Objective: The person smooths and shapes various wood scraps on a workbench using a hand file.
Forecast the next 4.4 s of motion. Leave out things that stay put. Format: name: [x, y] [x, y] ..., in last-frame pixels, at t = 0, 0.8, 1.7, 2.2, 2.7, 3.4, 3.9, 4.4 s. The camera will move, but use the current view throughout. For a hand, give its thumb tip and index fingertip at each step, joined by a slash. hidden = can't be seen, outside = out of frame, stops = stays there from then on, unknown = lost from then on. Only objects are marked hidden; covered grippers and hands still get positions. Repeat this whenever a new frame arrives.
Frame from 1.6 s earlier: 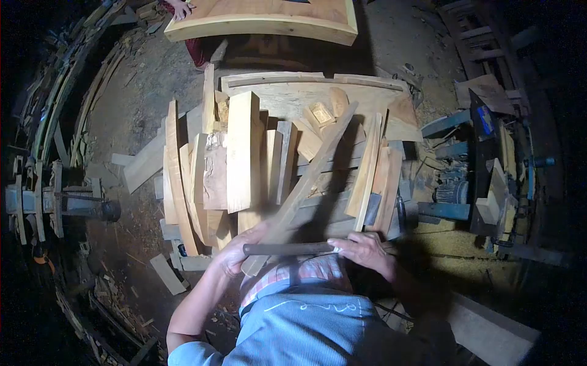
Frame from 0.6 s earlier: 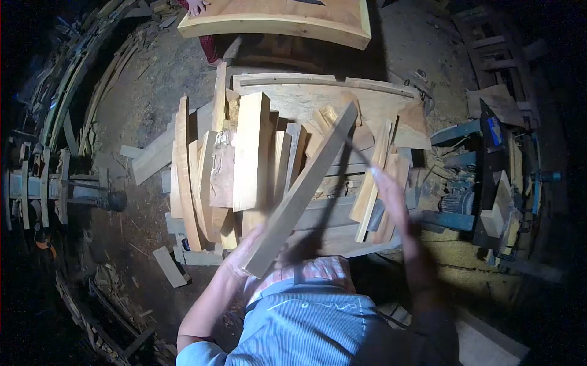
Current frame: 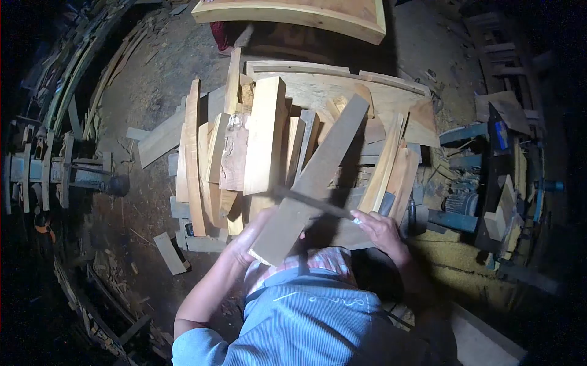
metal hand file with wrapped handle: [327, 208] [382, 122] [411, 179] [414, 198] [394, 190] [406, 142] [368, 236] [382, 176]
long grey-brown plank: [316, 177] [322, 174] [328, 161] [343, 149] stops
pale narrow wood strip: [387, 171] [387, 171] [387, 171] [387, 171] [388, 168] [360, 187] stops
left hand: [279, 209]/[300, 218] [279, 211]/[291, 219] [310, 212]/[307, 198] [367, 224]/[357, 212] [370, 197]/[369, 195] [340, 223]/[342, 218] [326, 221]/[335, 221] [341, 224]/[348, 218]
right hand: [358, 226]/[355, 212] [394, 144]/[395, 142] [407, 207]/[410, 198] [412, 225]/[413, 216] [412, 222]/[410, 210] [421, 168]/[418, 157] [400, 239]/[392, 230] [409, 191]/[404, 182]

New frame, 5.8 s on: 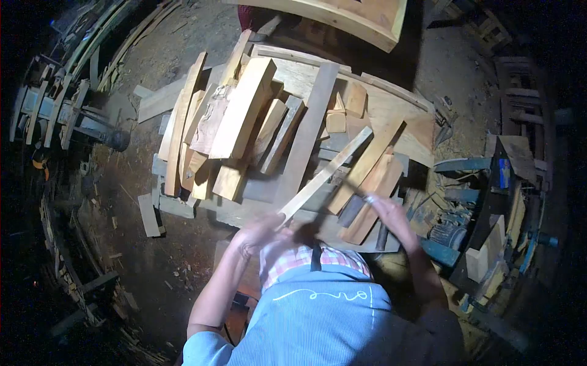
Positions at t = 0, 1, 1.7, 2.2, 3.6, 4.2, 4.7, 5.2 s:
metal hand file with wrapped handle: [350, 187] [409, 152] [398, 174] [345, 218] [314, 245] [381, 169] [329, 222] [390, 159]
pale narrow wood strip: [326, 174] [311, 139] stops
tan tapered plank: [365, 165] [365, 165] [378, 154] [359, 164] [327, 194] [322, 184] [325, 190] [323, 190]
left hand: [281, 216]/[288, 216] [281, 196]/[280, 187] [354, 178]/[347, 171] [338, 174]/[338, 175] [291, 201]/[310, 212] [288, 185]/[309, 198] [302, 200]/[311, 199] [296, 201]/[312, 209]
right hand: [375, 205]/[371, 194] [418, 185]/[418, 175] [405, 213]/[407, 202] [377, 237]/[374, 225] [352, 254]/[344, 244] [392, 197]/[391, 190] [367, 239]/[362, 226] [407, 184]/[406, 180]

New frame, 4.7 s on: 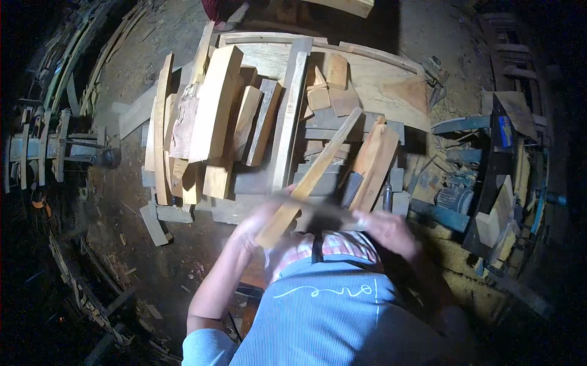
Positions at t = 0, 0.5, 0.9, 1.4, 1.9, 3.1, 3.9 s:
metal hand file with wrapped handle: [323, 210] [383, 130] [330, 204] [350, 175] [420, 126] [386, 163] [392, 148]
tan tapered plank: [310, 178] [307, 179] [313, 189] [314, 189] [322, 179] [280, 121] [280, 121]
thick reddish wood block: [376, 171] [376, 171] [376, 171] [376, 171] [376, 171] [376, 171] [346, 155]
left hand: [287, 193]/[299, 188] [282, 194]/[301, 199] [280, 202]/[298, 198] [283, 203]/[298, 202] [284, 236]/[286, 203] [351, 217]/[343, 212] [330, 194]/[310, 179]
right hand: [367, 223]/[359, 210] [404, 155]/[402, 150] [378, 216]/[369, 202] [376, 205]/[372, 194] [429, 158]/[427, 151] [393, 198]/[394, 187] [404, 190]/[405, 177]

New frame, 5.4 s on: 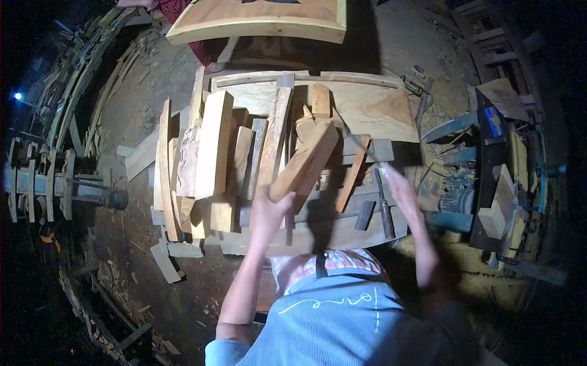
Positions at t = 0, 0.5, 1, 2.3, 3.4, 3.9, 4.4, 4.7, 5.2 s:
metal hand file with wrapped handle: [362, 146] [325, 179] [346, 131] [329, 166] [332, 173] [377, 165] [394, 181] [383, 179] [311, 201]
thick reddish wood block: [305, 167] [304, 166] [306, 168] [307, 178] [300, 184] [265, 151] stops
short orange wood strip: [353, 174] [353, 174] [353, 174] [353, 174] [353, 174] [353, 174] [353, 174] [356, 164] [291, 156]
left hand: [291, 195]/[275, 189] [263, 185]/[276, 188] [283, 193]/[280, 192] [285, 209]/[302, 208] [274, 203]/[296, 205] [266, 190]/[247, 176] [334, 191]/[321, 177] [354, 184]/[346, 174] [282, 161]/[293, 156]
right hand: [387, 176]/[384, 167] [353, 201]/[346, 188] [367, 154]/[365, 146] [357, 185]/[351, 173] [358, 188]/[351, 178] [385, 182]/[383, 175] [399, 202]/[397, 194] [394, 208]/[394, 197] [354, 222]/[346, 209]

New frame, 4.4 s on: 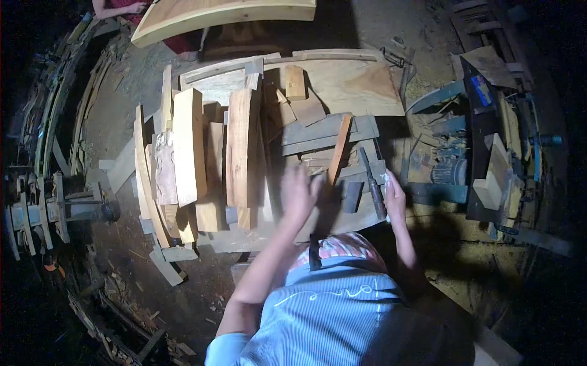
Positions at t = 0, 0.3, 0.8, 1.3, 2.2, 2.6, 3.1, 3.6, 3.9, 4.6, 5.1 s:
metal hand file with wrapped handle: [382, 160] [369, 160] [293, 194] [292, 157] [300, 203] [320, 158] [308, 195] [304, 206] [299, 217] [313, 143] [300, 202]
short orange wood strip: [339, 150] [338, 145] [264, 148] [258, 164] [272, 157] [278, 166] [279, 164] [275, 163] [268, 161] [274, 167] [273, 152]
left hand: [316, 179]/[301, 165] [338, 167]/[329, 157] [255, 156]/[267, 148] [244, 172]/[256, 163] [260, 164]/[274, 159] [263, 171]/[277, 161] [263, 165]/[275, 156] [259, 166]/[270, 155] [252, 163]/[264, 151] [255, 168]/[268, 157] [253, 160]/[266, 150]
right hand: [389, 183]/[386, 173] [383, 190]/[383, 178] [340, 212]/[330, 199] [332, 183]/[321, 171] [342, 211]/[330, 200] [354, 177]/[344, 166] [349, 207]/[340, 194] [347, 216]/[336, 205] [346, 218]/[334, 209] [356, 165]/[348, 153] [345, 208]/[332, 197]

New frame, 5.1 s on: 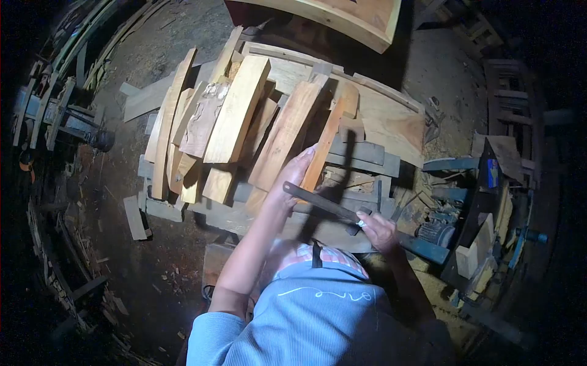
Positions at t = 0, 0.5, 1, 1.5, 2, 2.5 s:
metal hand file with wrapped handle: [327, 205] [377, 147] [372, 168] [342, 147] [339, 161] [339, 161]
short orange wood strip: [322, 151] [326, 171] [323, 145] [322, 145] [319, 151] [319, 151]
left hand: [313, 149]/[322, 146] [319, 168]/[329, 165] [326, 168]/[320, 151] [321, 175]/[316, 159] [281, 250]/[276, 250] [253, 249]/[244, 241]
right hand: [365, 224]/[361, 210] [393, 188]/[394, 175] [366, 194]/[376, 181] [332, 187]/[340, 170] [326, 251]/[323, 245] [324, 255]/[322, 249]

